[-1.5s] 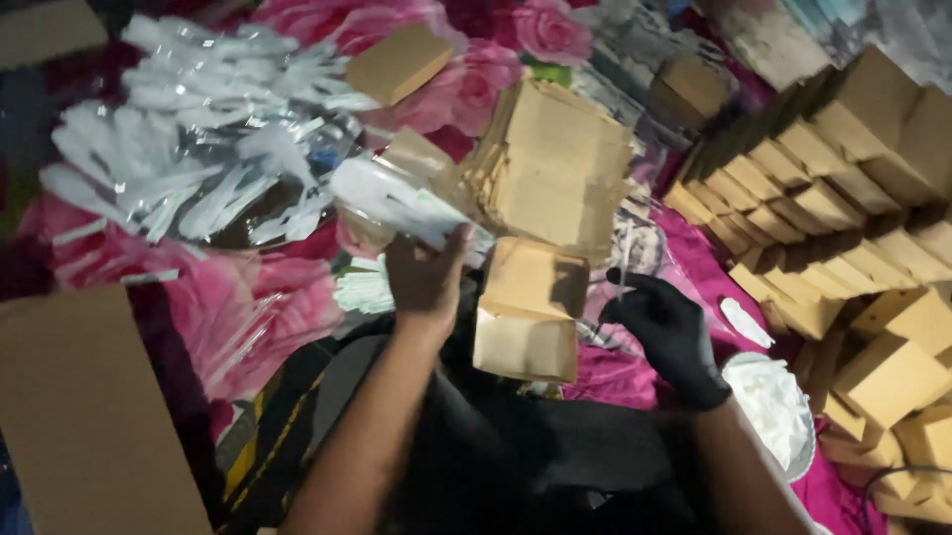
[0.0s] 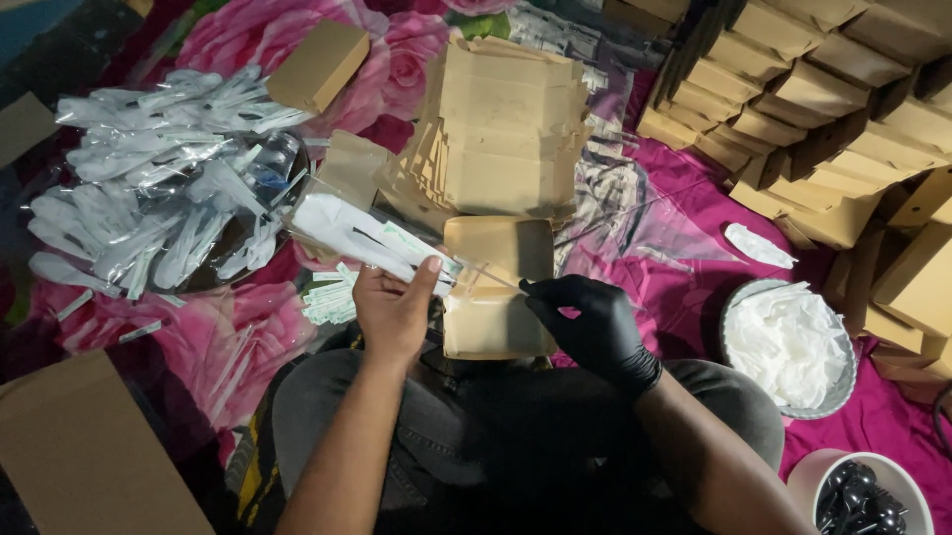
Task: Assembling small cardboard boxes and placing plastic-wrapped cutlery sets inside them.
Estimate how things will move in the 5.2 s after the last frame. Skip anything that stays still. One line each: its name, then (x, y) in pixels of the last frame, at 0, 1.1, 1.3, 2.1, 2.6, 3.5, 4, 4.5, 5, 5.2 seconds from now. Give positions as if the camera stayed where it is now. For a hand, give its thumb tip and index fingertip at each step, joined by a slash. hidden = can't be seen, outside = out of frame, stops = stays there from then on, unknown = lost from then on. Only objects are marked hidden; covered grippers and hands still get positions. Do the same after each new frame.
plastic-wrapped cutlery set: (375, 245) (361, 245) (373, 247) (410, 259) (418, 265) (432, 269) (439, 271) (435, 269) (420, 264) (439, 262)
thin wooden toothpick: (497, 278) (497, 279) (498, 280) (494, 302) (495, 306) hidden hidden hidden hidden hidden
left hand: (433, 267)/(409, 247) (420, 256)/(394, 244) (431, 265)/(407, 250) (468, 275)/(444, 278) (464, 282)/(446, 279) (486, 299)/(460, 289) (495, 303)/(471, 299) (493, 297)/(467, 293) (486, 284)/(455, 286) (488, 296)/(461, 303)
right hand: (534, 299)/(533, 293) (535, 301)/(538, 292) (533, 300)/(532, 294) (514, 308)/(512, 304) (514, 304)/(525, 302) (512, 304)/(513, 304) (509, 303)/(513, 305) (510, 305)/(515, 306) (527, 297)/(511, 300) (511, 309)/(505, 295)

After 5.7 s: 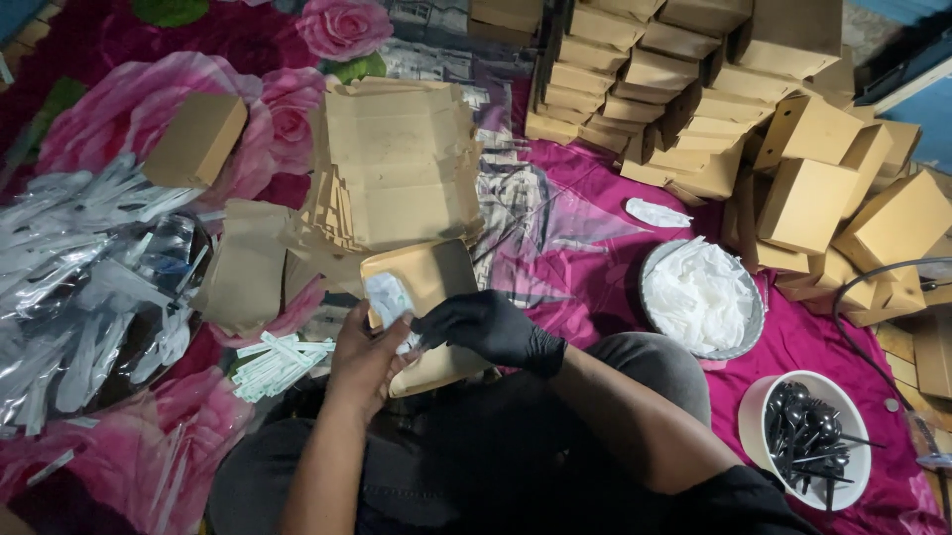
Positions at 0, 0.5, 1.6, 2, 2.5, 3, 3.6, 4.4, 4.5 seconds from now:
plastic-wrapped cutlery set: (393, 308) (426, 317) (428, 319) (427, 311) (425, 311) (429, 312) (429, 313) (436, 310) (439, 312)
left hand: (411, 310)/(369, 305) (421, 320)/(417, 297) (413, 299)/(415, 295) (409, 303)/(386, 276) (402, 302)/(391, 293) (414, 309)/(408, 289) (416, 303)/(410, 286) (416, 302)/(414, 297) (419, 303)/(416, 297)
right hand: (448, 330)/(428, 328) (440, 313)/(437, 297) (437, 300)/(434, 273) (433, 301)/(429, 271) (439, 301)/(432, 280) (444, 303)/(437, 298) (444, 297)/(439, 288) (437, 292)/(439, 287) (447, 294)/(447, 290)

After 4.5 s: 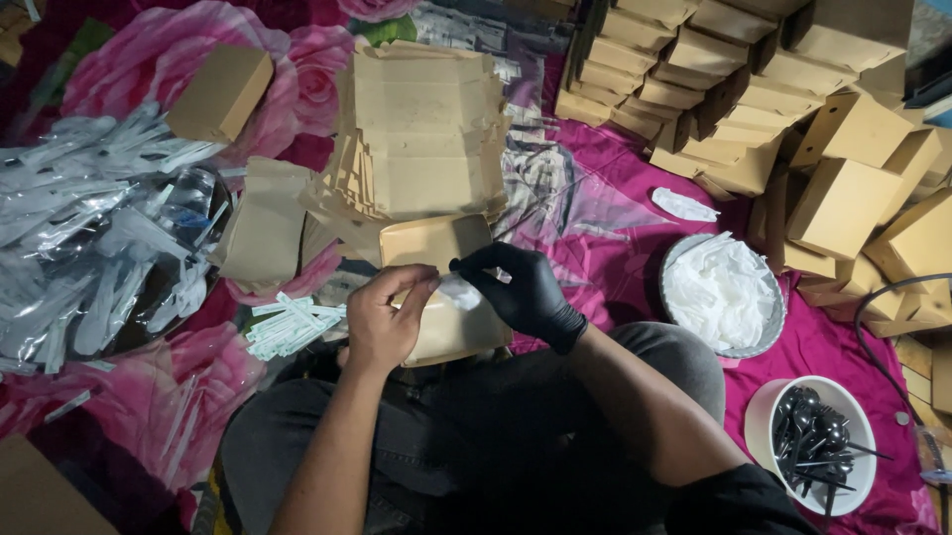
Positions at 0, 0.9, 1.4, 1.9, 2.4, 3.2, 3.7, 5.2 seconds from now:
plastic-wrapped cutlery set: (458, 291) (462, 307) (465, 307) (465, 315) (463, 311) (468, 310) (437, 295) (428, 345)
left hand: (438, 280)/(436, 274) (437, 284)/(435, 278) (439, 286)/(433, 275) (440, 290)/(438, 286) (432, 285)/(434, 284) (442, 294)/(433, 286) (408, 277)/(401, 272) (390, 362)/(386, 366)
right hand: (467, 273)/(467, 269) (464, 283)/(465, 281) (467, 283)/(467, 281) (460, 290)/(461, 283) (457, 293)/(461, 282) (459, 284)/(460, 282) (452, 318)/(451, 281) (449, 347)/(437, 325)

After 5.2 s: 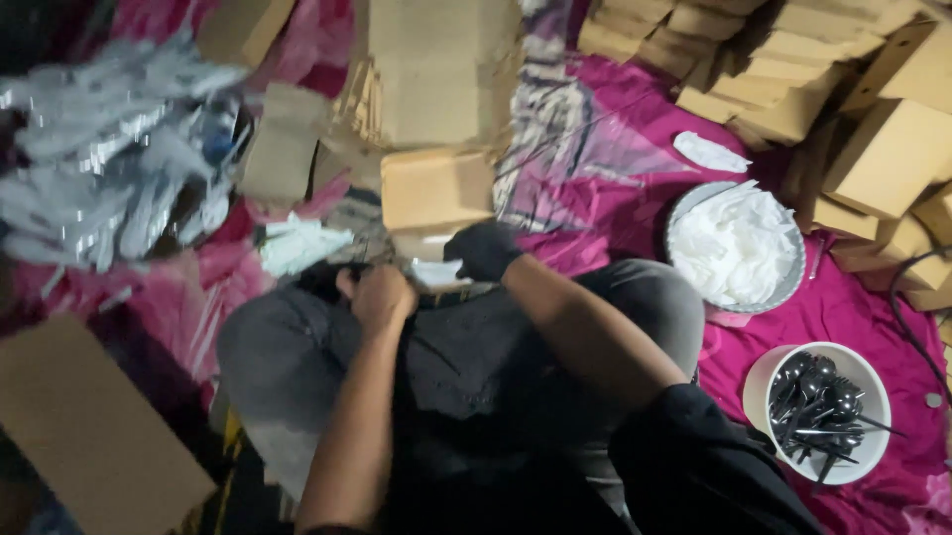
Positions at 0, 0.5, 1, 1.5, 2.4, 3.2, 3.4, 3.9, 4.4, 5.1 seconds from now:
plastic-wrapped cutlery set: (437, 270) (440, 261) (443, 265) (434, 255) (442, 278) (452, 238) (458, 250) (575, 358) (651, 493) (628, 448)
small brown cardboard box with hinged lid: (442, 223) (440, 225) (433, 225) (433, 223) (428, 240) (423, 194) (407, 211) (500, 350) (594, 522) (585, 486)
left hand: (397, 278)/(394, 284) (410, 266)/(388, 258) (416, 283)/(413, 265) (423, 294)/(414, 283) (415, 302)/(412, 288) (397, 245)/(379, 221) (410, 276)/(378, 262) (545, 461)/(522, 422) (533, 507)/(536, 444) (514, 463)/(515, 435)
right hand: (459, 276)/(449, 255) (458, 279)/(450, 263) (457, 271)/(457, 262) (464, 267)/(464, 264) (472, 216)/(491, 223) (496, 215)/(496, 192) (513, 201)/(520, 184) (622, 403)/(621, 348) (712, 454)/(669, 423) outside/(790, 524)

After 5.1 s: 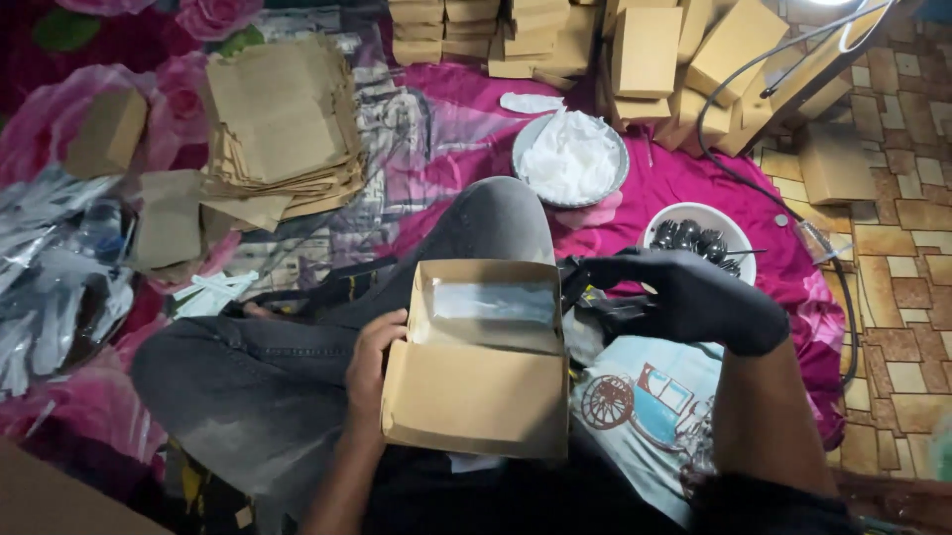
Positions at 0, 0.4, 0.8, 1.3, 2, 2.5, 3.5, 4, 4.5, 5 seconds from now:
plastic-wrapped cutlery set: (492, 303) (487, 248) (496, 211) (498, 228) (501, 241) hidden hidden hidden hidden hidden
small brown cardboard box with hinged lid: (479, 354) (486, 301) (496, 263) (508, 274) (509, 269) (512, 271) (511, 283) (518, 290) (521, 298) (524, 299)
left hand: (416, 357)/(407, 332) (423, 306)/(407, 291) (427, 265)/(413, 258) (432, 310)/(437, 281) (443, 314)/(425, 271) (445, 315)/(405, 248) (453, 307)/(433, 255) (460, 320)/(450, 269) (462, 325)/(458, 284) (464, 337)/(459, 298)
right hand: (614, 338)/(582, 276) (567, 362)/(557, 285) (578, 305)/(561, 276) (591, 298)/(573, 274) (581, 297)/(587, 255) (574, 295)/(578, 241) (577, 266)/(573, 229) (593, 276)/(584, 239) (591, 284)/(588, 245) (587, 294)/(592, 257)

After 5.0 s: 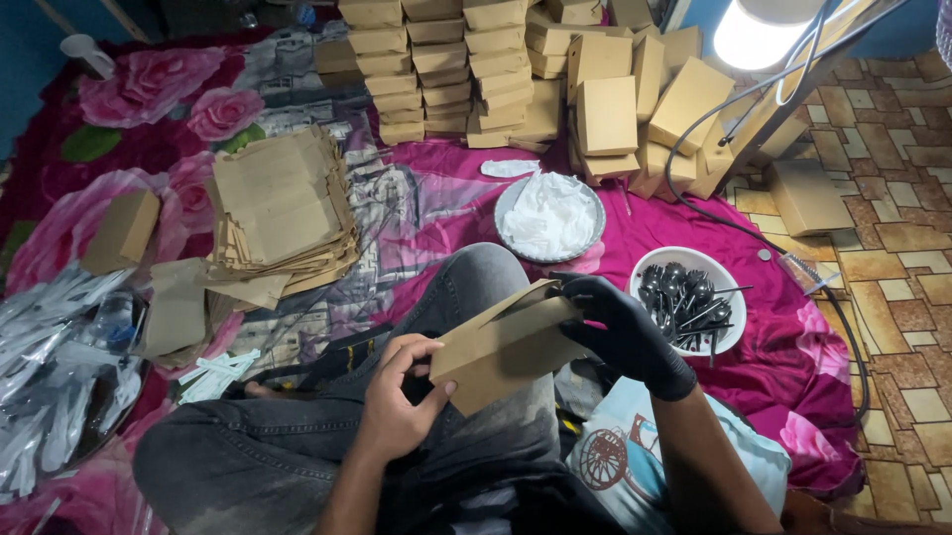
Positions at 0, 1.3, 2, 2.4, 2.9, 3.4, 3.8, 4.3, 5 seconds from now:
small brown cardboard box with hinged lid: (506, 345) (482, 411) (480, 430) (479, 432) (479, 434) (478, 435) (480, 436) (479, 435) (466, 412)
left hand: (450, 387)/(441, 349) (480, 380)/(494, 341) (493, 405)/(502, 376) (497, 399)/(503, 380) (508, 396)/(515, 378) (518, 404)/(521, 392) (519, 407)/(522, 395) (512, 403)/(522, 391) (483, 424)/(465, 371)
right hand: (567, 334)/(567, 298) (537, 421)/(514, 380) (547, 432)/(522, 387) (550, 431)/(524, 392) (544, 435)/(528, 387) (548, 438)/(529, 391) (547, 437)/(527, 392) (546, 434)/(526, 389) (496, 397)/(474, 344)

